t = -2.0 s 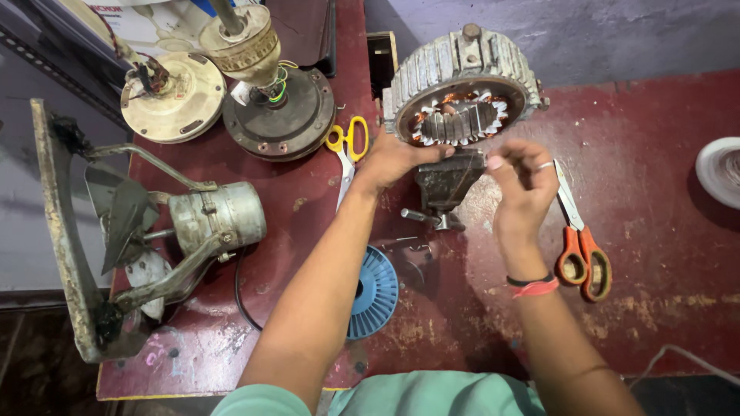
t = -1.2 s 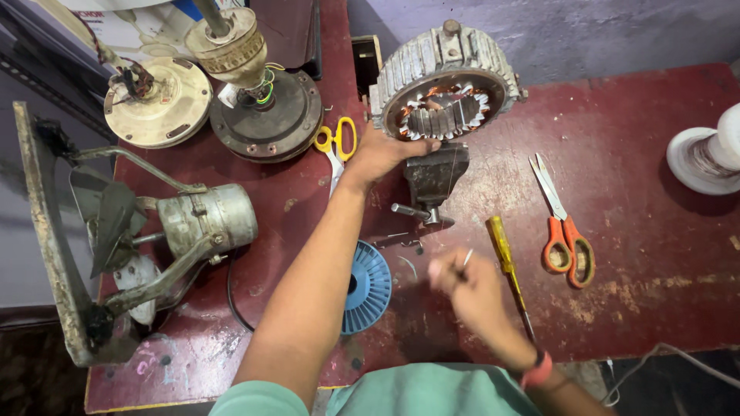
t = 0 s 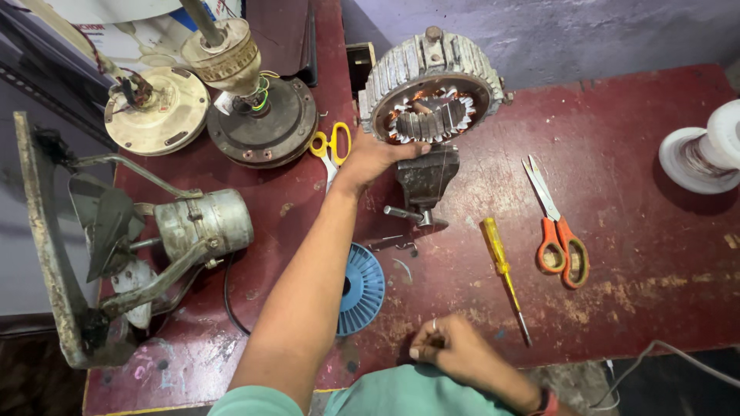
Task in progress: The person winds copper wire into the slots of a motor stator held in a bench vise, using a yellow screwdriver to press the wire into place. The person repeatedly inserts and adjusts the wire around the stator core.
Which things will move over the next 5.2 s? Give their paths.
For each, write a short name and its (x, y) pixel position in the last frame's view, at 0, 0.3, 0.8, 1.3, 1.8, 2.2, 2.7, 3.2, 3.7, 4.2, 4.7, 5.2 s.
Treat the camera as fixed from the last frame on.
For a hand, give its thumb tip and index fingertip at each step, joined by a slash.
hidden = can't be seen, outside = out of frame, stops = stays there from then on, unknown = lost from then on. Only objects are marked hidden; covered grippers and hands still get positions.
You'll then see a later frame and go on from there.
thin copper wire: (441, 196) (421, 199) (443, 196) (430, 143) (438, 227) (431, 193) (434, 189) (448, 191) (447, 149) (428, 139) (436, 148) (446, 114)
left hand: (425, 151)/(418, 113) (425, 149)/(418, 112) (430, 152)/(423, 115) (425, 148)/(419, 113) (426, 156)/(419, 117) (392, 153)/(387, 105) (405, 159)/(421, 152) (446, 179)/(450, 168) (442, 169)/(440, 164) (427, 151)/(420, 150) (429, 149)/(420, 149) (323, 100)/(352, 99)
right hand: (413, 342)/(414, 339) (447, 163)/(447, 165) (419, 332)/(428, 334) (440, 140)/(439, 152) (421, 346)/(427, 351) (434, 199)/(448, 189) (441, 197)/(455, 190) (451, 225)/(451, 213) (468, 153)/(459, 141) (442, 140)/(425, 115) (444, 155)/(446, 145) (439, 128)/(443, 123)

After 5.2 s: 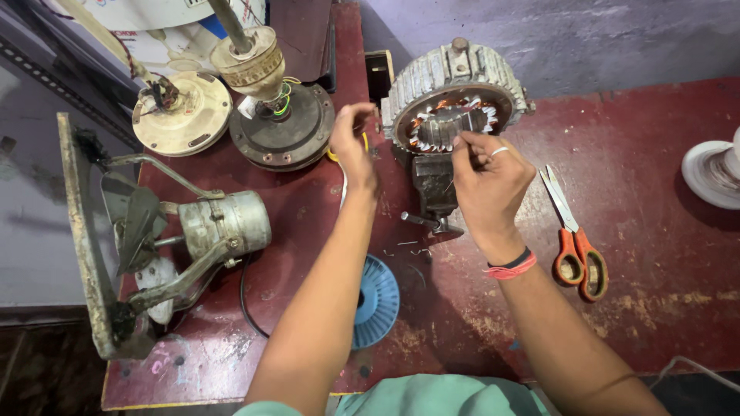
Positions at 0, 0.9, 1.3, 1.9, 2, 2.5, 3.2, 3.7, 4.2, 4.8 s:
thin copper wire: (467, 125) (448, 125) (469, 147) (461, 148) (458, 150) (464, 153) (444, 152) (455, 146) stops
left hand: (344, 107)/(372, 106) (384, 93)/(414, 90) (382, 98)/(408, 94) stops
right hand: (460, 138)/(463, 134) (447, 128)/(455, 120) (466, 174)/(474, 166) (465, 154)/(469, 161) (460, 155)/(465, 162) (467, 161)/(460, 172) (449, 158)/(452, 164) (459, 152)/(460, 161) (461, 152)/(460, 158) (464, 158)/(461, 170)

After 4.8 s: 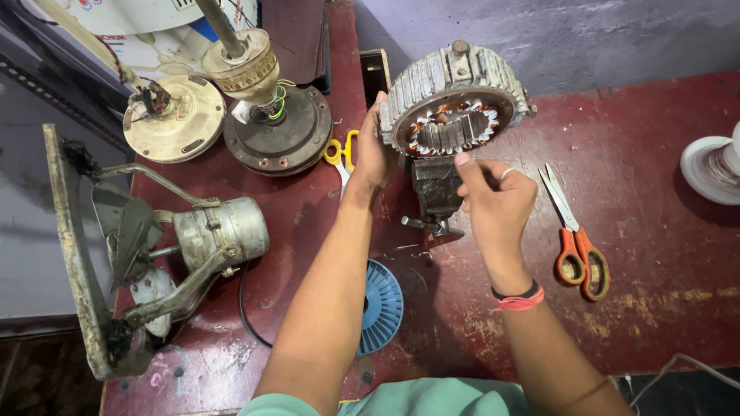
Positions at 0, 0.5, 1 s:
right hand: (464, 158)/(460, 170) (459, 144)/(456, 157) (456, 143)/(454, 160)

